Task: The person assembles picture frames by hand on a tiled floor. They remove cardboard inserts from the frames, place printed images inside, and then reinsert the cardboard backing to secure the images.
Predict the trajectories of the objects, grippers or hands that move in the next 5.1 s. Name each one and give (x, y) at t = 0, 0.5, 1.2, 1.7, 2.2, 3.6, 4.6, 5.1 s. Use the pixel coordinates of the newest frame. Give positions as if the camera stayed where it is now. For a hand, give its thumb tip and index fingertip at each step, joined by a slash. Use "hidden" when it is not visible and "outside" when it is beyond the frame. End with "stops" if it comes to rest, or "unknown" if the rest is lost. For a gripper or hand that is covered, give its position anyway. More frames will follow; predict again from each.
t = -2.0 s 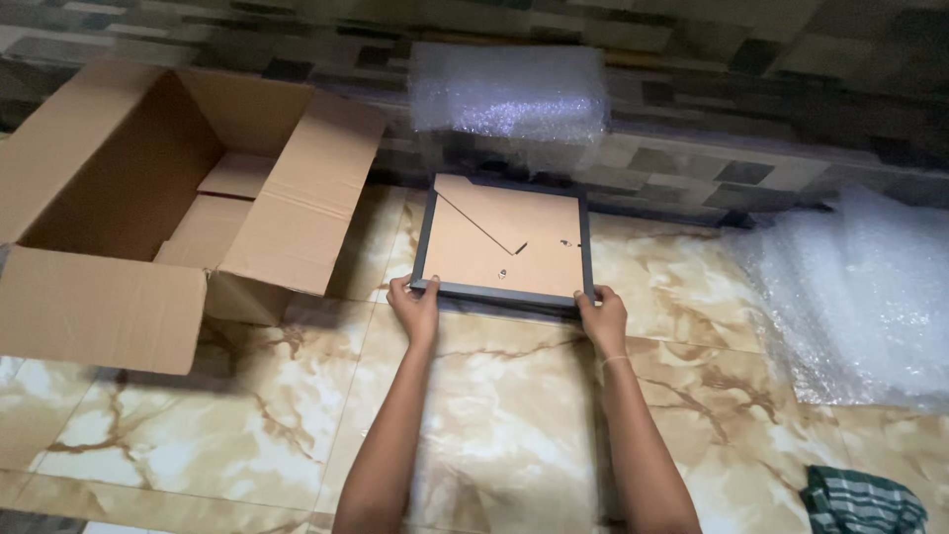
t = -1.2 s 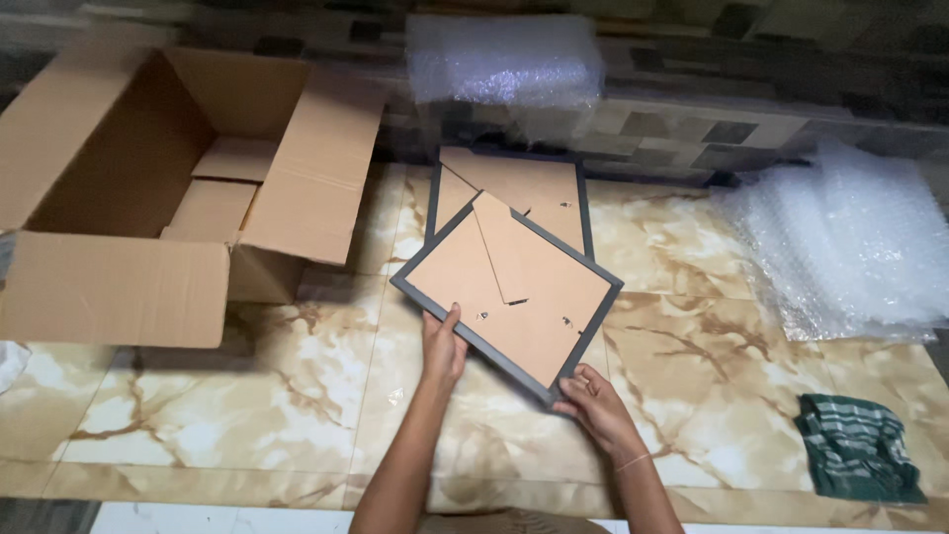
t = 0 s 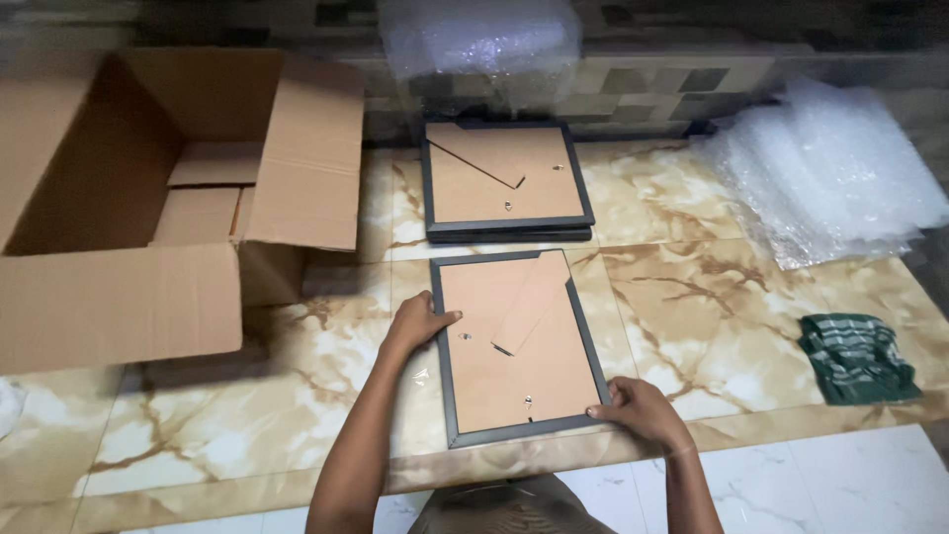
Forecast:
dark gray picture frame: (517, 346) (514, 331) (511, 308) stops
stack of picture frames: (504, 178) (504, 178) (502, 172) (505, 172) (506, 169) (504, 186) (560, 182) (634, 185)
brown backing board with stand: (517, 346) (514, 331) (511, 308) stops
left hand: (460, 314)/(433, 316) (453, 300)/(434, 299) (445, 218)/(426, 222) (441, 224)/(429, 226) (442, 223)/(427, 224) (522, 237)/(478, 241) (542, 227)/(508, 218) (577, 208)/(556, 191)
right hand: (589, 413)/(620, 407) (585, 389)/(605, 384) (579, 200)/(598, 205) (569, 198)/(583, 211) (569, 181)/(583, 186) (570, 143)/(580, 137) (633, 168)/(641, 170) (703, 206)/(714, 214)

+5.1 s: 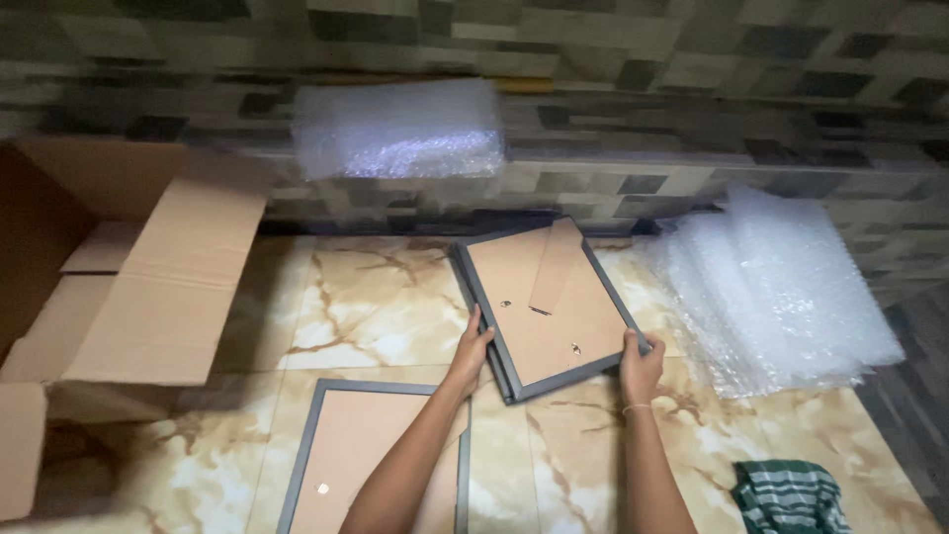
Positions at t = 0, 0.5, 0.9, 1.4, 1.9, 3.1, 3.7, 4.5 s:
dark gray picture frame: (377, 472) (377, 472) (377, 472) (377, 472) (377, 472) (369, 511) (379, 493) (397, 481)
stack of picture frames: (549, 307) (604, 305) (621, 300) (613, 294) (615, 299) (595, 308) stops
brown backing board with stand: (377, 472) (377, 472) (377, 472) (377, 472) (377, 472) (358, 520) (362, 508) outside
left hand: (492, 325)/(475, 301) (543, 304)/(532, 284) (565, 314)/(549, 293) (556, 321)/(543, 300) (554, 326)/(539, 308) (311, 492)/(304, 475) (304, 462)/(317, 449) (306, 463)/(320, 451)
right hand: (629, 329)/(644, 335) (678, 354)/(691, 366) (701, 349)/(707, 359) (686, 335)/(697, 342) (688, 341)/(699, 345) (439, 466)/(471, 441) (431, 454)/(476, 428) (359, 519)/(366, 468)

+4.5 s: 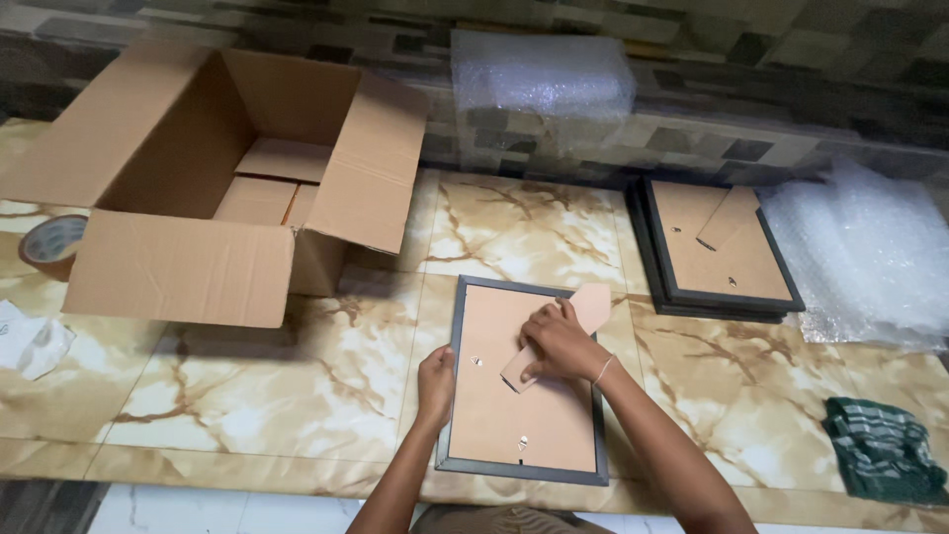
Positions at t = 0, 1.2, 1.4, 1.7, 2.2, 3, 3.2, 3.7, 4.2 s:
brown backing board with stand: (525, 377) (535, 354) (538, 356) (545, 345) (559, 312) (508, 254) (494, 253) (470, 234) (465, 220)
left hand: (446, 353)/(454, 347) (491, 351)/(510, 346) (492, 350)/(507, 351) (486, 335)/(497, 333) (503, 299)/(500, 278) (452, 280)/(455, 265) (461, 272)/(462, 263) (471, 269)/(465, 260) (453, 272)/(453, 277)
right hand: (522, 382)/(525, 345) (518, 337)/(540, 330) (521, 331)/(539, 326) (552, 335)/(544, 315) (598, 348)/(587, 310) (552, 278)/(537, 258) (541, 278)/(519, 257) (533, 240)/(545, 211) (503, 230)/(522, 212)

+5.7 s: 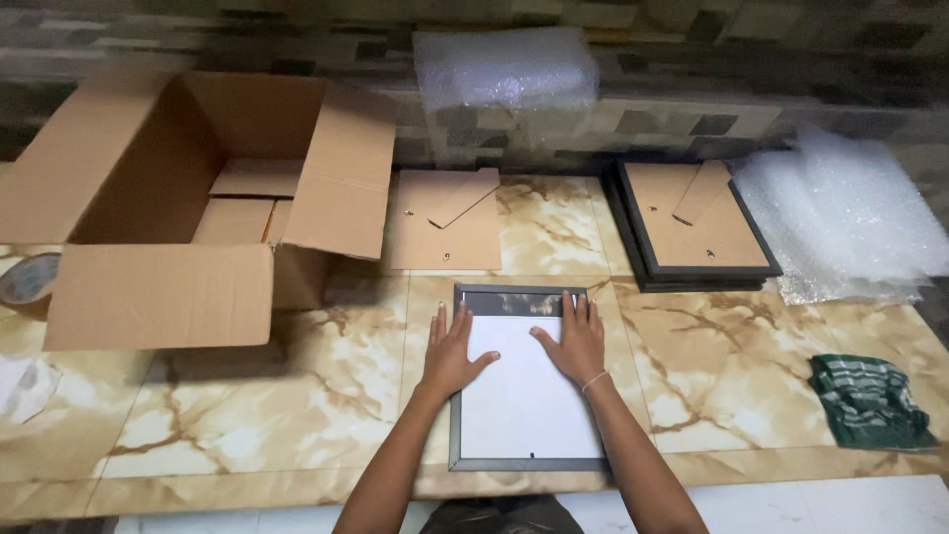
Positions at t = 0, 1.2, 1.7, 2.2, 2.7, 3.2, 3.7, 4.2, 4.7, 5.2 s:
dark gray picture frame: (526, 375) (526, 375) (526, 375) (526, 375) (532, 375) (528, 374) (565, 369) (565, 369) (573, 369) (581, 370)
white printed sheet with dark header: (526, 377) (530, 377) (529, 364) (520, 342) (412, 378) (390, 373) (461, 382) stops
clear glass pane: hidden hidden hidden (532, 444) (533, 374) (529, 373) (565, 369) (565, 369) (572, 369) (578, 370)
left hand: (502, 353)/(471, 313) (490, 345)/(469, 324) (472, 306)/(467, 303) (481, 330)/(476, 319) (365, 379)/(356, 363) (340, 374)/(324, 355) (483, 390)/(463, 360) (506, 391)/(487, 362) (519, 393)/(507, 366) (531, 349)/(510, 339)
right hand: (532, 331)/(565, 295) (563, 307)/(560, 306) (576, 297)/(588, 277) (593, 286)/(601, 277) (570, 340)/(593, 309) (592, 341)/(598, 315) (626, 340)/(630, 316) (637, 335)/(641, 311) (636, 333)/(637, 311) (645, 329)/(656, 302)

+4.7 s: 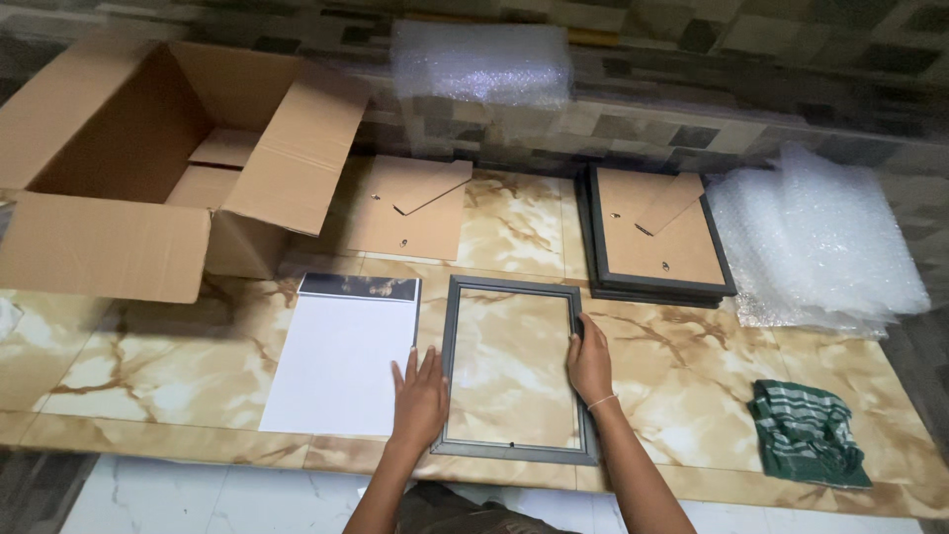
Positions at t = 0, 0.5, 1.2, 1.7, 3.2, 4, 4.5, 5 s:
clear glass pane: (515, 366) (520, 367) (522, 362) (517, 364) (519, 352) (511, 337) (526, 352) (520, 232)
left hand: (445, 381)/(439, 354) (464, 339)/(448, 328) (465, 302)/(468, 304) (463, 304)/(467, 312) (476, 327)/(485, 335) (455, 307)/(468, 309) (470, 323)/(464, 313) (469, 259)/(463, 245)
right hand: (575, 337)/(580, 315) (583, 333)/(596, 307) (581, 311)/(593, 292) (549, 304)/(565, 280) (520, 260)/(531, 273) (555, 315)/(582, 288) (591, 321)/(594, 306) (560, 239)/(571, 236)

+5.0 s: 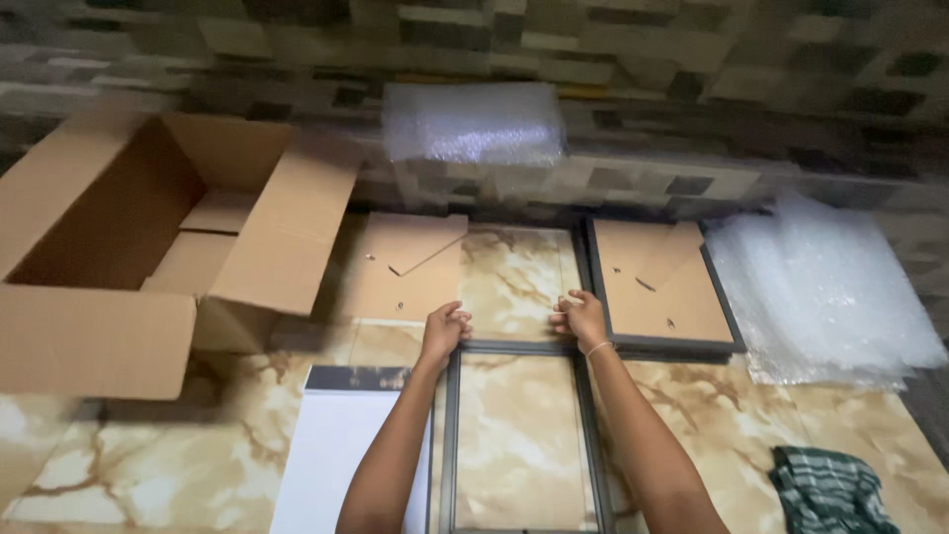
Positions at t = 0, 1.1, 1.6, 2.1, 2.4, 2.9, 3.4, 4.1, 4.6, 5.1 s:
left hand: (466, 318)/(460, 303) (476, 312)/(466, 301) (478, 306)/(465, 295) (485, 309)/(460, 292) (476, 320)/(461, 297) (466, 386)/(458, 357) (414, 457)/(401, 425) (429, 444)/(422, 414) (533, 423)/(535, 405) (621, 347)/(604, 331)
right hand: (559, 297)/(571, 292) (552, 284)/(569, 286) (504, 334)/(506, 311) (541, 359)/(545, 333) (565, 386)/(577, 349) (574, 392)/(581, 359) (505, 352)/(516, 331) (506, 349)/(522, 324) (584, 363)/(585, 352) (652, 361)/(659, 335)

